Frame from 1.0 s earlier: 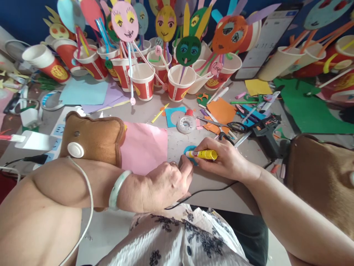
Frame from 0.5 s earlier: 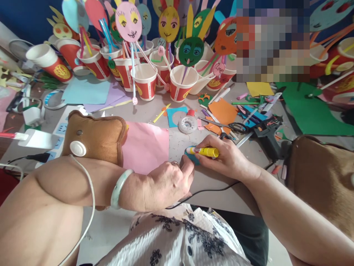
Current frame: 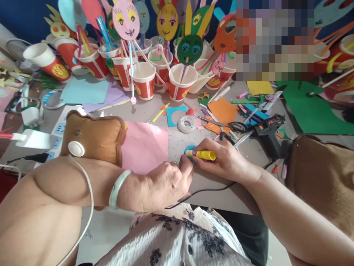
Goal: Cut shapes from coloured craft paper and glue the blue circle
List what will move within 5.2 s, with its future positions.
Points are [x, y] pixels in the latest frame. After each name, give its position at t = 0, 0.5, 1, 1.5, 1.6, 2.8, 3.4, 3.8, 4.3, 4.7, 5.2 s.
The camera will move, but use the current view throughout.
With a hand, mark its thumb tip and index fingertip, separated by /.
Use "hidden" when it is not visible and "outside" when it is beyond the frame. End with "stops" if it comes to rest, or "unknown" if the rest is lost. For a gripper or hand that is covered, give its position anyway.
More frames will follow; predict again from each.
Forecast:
yellow glue pen: [202, 154] [202, 154] [234, 142] [228, 144] [226, 147] [216, 153] [236, 134] [252, 111] [258, 94] [242, 89] [231, 92]
left hand: [186, 187]/[187, 165] [185, 188]/[187, 166] [188, 189]/[190, 164] [188, 190]/[190, 164] [188, 190]/[190, 163] [188, 190]/[188, 165] [190, 191]/[189, 165] [192, 196]/[188, 166] [190, 196]/[187, 169] [180, 187]/[187, 166] [193, 192]/[187, 164]
right hand: [194, 157]/[197, 154] [193, 156]/[197, 153] [218, 144]/[226, 141] [212, 146]/[218, 143] [213, 150]/[218, 146] [207, 156]/[210, 154] [221, 137]/[229, 131] [248, 114]/[247, 105] [248, 99]/[261, 93] [235, 93]/[246, 83] [182, 111]/[179, 111]

